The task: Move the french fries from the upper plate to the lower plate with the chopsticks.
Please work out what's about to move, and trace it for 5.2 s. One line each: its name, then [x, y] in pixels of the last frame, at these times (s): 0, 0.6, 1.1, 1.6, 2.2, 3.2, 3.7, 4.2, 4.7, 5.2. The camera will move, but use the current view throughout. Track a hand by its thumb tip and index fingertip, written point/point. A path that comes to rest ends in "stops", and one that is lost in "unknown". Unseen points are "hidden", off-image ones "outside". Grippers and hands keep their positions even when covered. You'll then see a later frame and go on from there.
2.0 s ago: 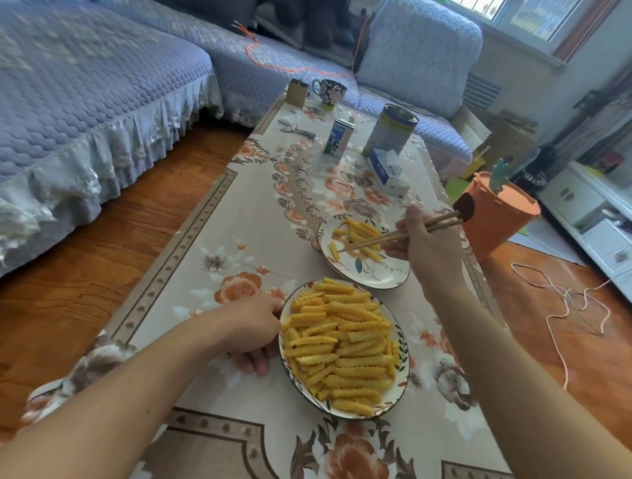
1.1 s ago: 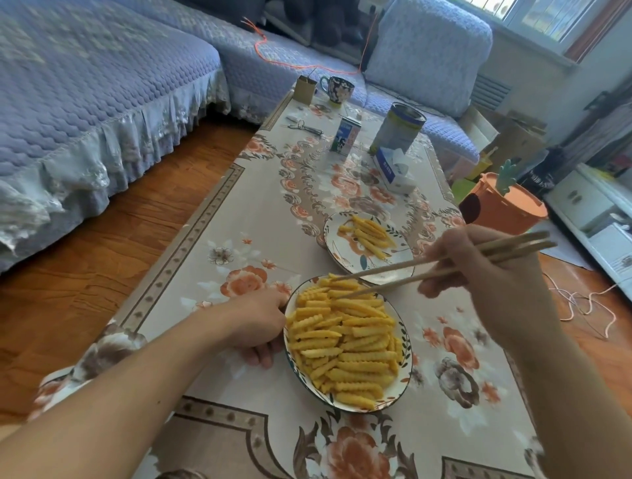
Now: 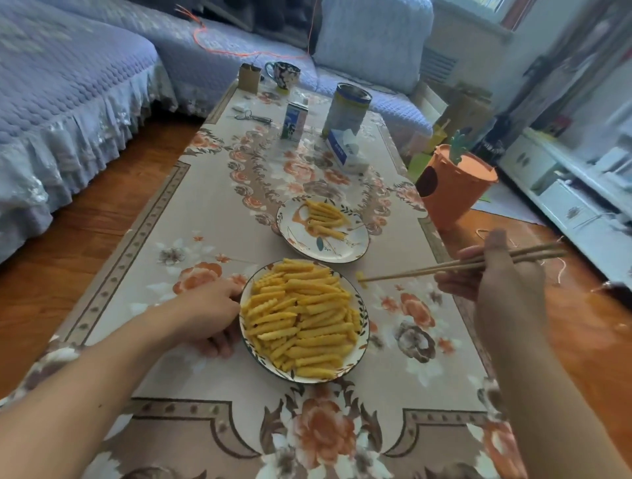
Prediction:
pair of wooden chopsticks: [462, 265] [482, 287] [398, 226] [434, 246] [455, 269] [415, 223] [424, 272] [402, 226] [388, 211] [428, 253]
crinkle-cut french fry: [329, 232] [329, 232] [333, 232] [325, 273] hidden hidden hidden hidden hidden hidden
crinkle-cut french fry: hidden hidden hidden hidden [348, 227] [346, 241] [347, 317] hidden hidden hidden
crinkle-cut french fry: hidden hidden hidden hidden hidden hidden hidden [337, 217] [336, 233] [336, 290]
left hand: [254, 307]/[262, 314] [210, 304]/[219, 285] [187, 281]/[177, 268] stops
right hand: [497, 225]/[461, 255] [511, 256]/[479, 273] [402, 206]/[390, 220] [444, 209]/[418, 240] [468, 238]/[448, 255] [431, 195]/[409, 219] [430, 236]/[415, 262] [408, 206]/[393, 217] [391, 188]/[379, 206] [449, 213]/[421, 246]

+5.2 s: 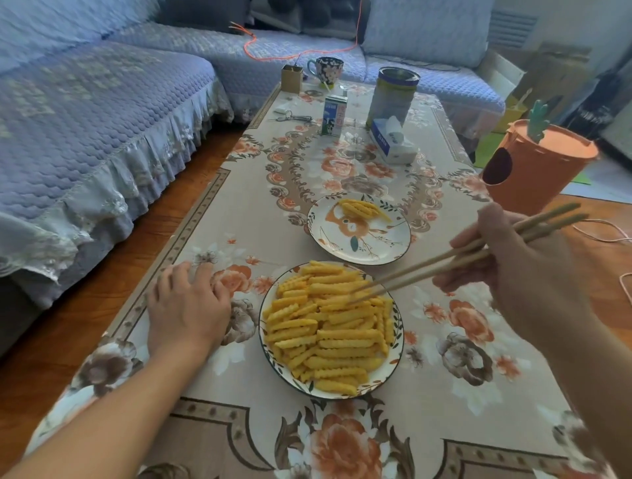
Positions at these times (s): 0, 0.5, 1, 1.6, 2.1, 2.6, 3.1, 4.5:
pair of wooden chopsticks: [462, 256] [483, 235] [406, 206] [424, 193] [428, 215] [416, 197] [400, 205] [418, 201]
crinkle-cut french fry: hidden hidden hidden [356, 208] [346, 308] [348, 309] [348, 309] hidden
left hand: [215, 284]/[208, 273] [215, 282]/[208, 271] [222, 264]/[213, 260] stops
right hand: [487, 205]/[454, 247] [498, 199]/[471, 222] [409, 184]/[397, 201] [432, 165]/[412, 185] [420, 181]/[409, 210] [416, 170]/[405, 191] [400, 182]/[391, 202] [420, 176]/[407, 196]

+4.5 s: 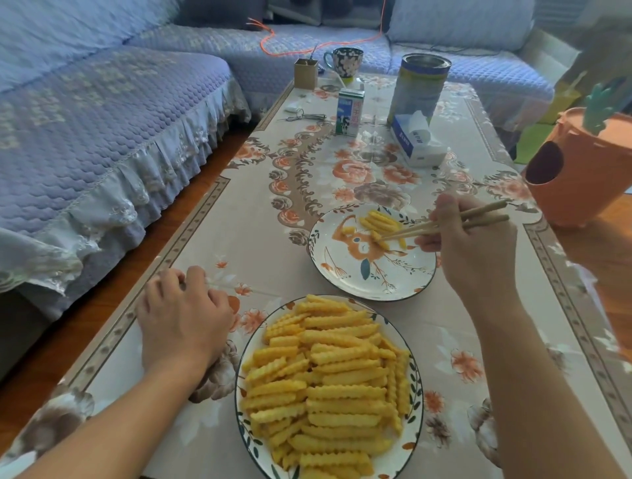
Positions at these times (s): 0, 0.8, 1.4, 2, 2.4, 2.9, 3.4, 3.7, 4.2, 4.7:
pair of wooden chopsticks: [444, 224] [455, 222] [416, 229] [418, 241] [466, 215] [462, 219] [459, 222] [463, 236] [477, 217] [463, 218]
crinkle-cut french fry: [380, 240] [339, 355] [339, 355] hidden hidden hidden hidden hidden hidden hidden
short french fry: [349, 230] [349, 230] [345, 232] [305, 310] [304, 313] hidden hidden hidden hidden hidden
crinkle-cut french fry: hidden hidden hidden hidden hidden [380, 244] [386, 242] [343, 318] hidden hidden
crinkle-cut french fry: hidden hidden hidden hidden hidden [369, 243] [369, 243] [369, 243] [367, 243] [346, 266]
right hand: [448, 192]/[431, 216] [466, 171]/[445, 209] [424, 203]/[408, 220] [428, 183]/[410, 225] [479, 179]/[456, 199] [478, 178]/[452, 208] [472, 186]/[446, 214] [481, 167]/[452, 225] [484, 177]/[463, 205] [477, 170]/[450, 210]

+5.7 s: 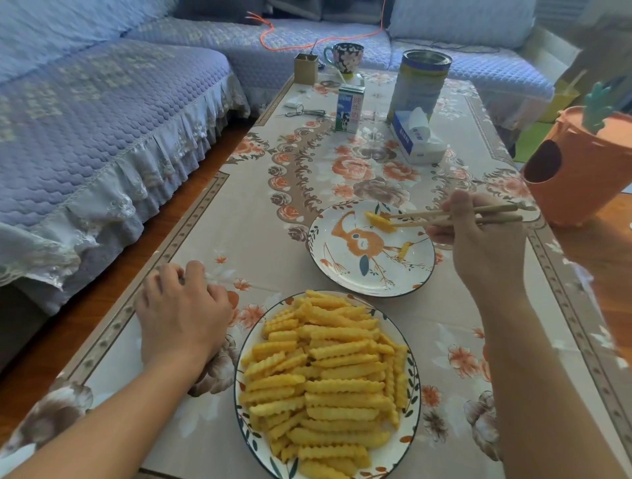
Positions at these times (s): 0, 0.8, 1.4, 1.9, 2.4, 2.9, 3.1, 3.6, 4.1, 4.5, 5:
pair of wooden chopsticks: [454, 215] [454, 255] [451, 220] [458, 220] [442, 223] [401, 248] [473, 209] [459, 219] [461, 248] [479, 219] [473, 217]
crinkle-cut french fry: [380, 222] [341, 342] hidden hidden hidden hidden hidden hidden hidden hidden hidden
short french fry: hidden [384, 217] [384, 217] [384, 225] [323, 270] [287, 326] hidden hidden hidden hidden hidden
crinkle-cut french fry: hidden [380, 226] [378, 224] [384, 230] [384, 230] [384, 230] [384, 230] [387, 232] [333, 343] hidden hidden
right hand: [462, 186]/[443, 205] [461, 199]/[437, 239] [459, 189]/[442, 207] [465, 188]/[452, 207] [464, 173]/[439, 211] [416, 190]/[400, 229] [490, 165]/[463, 195] [467, 186]/[446, 209] [472, 178]/[450, 234] [486, 163]/[473, 204] [475, 171]/[458, 205]

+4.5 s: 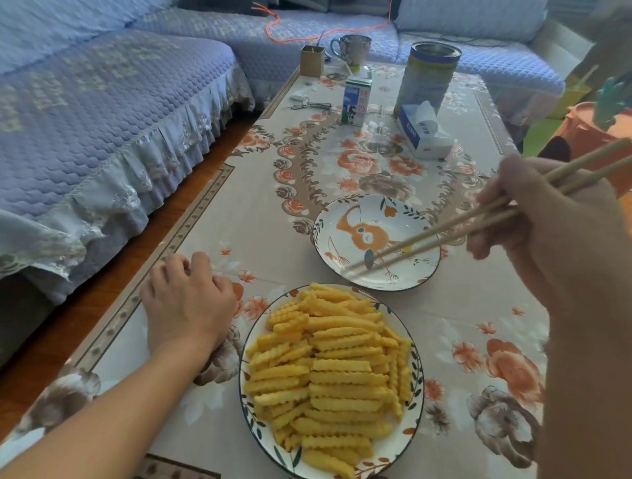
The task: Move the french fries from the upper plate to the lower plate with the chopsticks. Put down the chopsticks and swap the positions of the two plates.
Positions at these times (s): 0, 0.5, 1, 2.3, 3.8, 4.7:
pair of wooden chopsticks: [489, 212] [481, 211] [481, 222] [530, 372] [588, 386] [359, 427]
white plate with leaf-patterned rim: [331, 381] [331, 381] [331, 381] [330, 373] [301, 270] [301, 270]
left hand: [212, 279]/[202, 270] [211, 279]/[202, 269] [209, 280]/[199, 271] [268, 421]/[271, 400] [208, 319]/[228, 309] [202, 379]/[209, 355]
right hand: [498, 155]/[484, 197] [485, 164]/[467, 198] [501, 176]/[469, 211] [497, 272]/[487, 293] [611, 324]/[551, 334] outside/[359, 444]

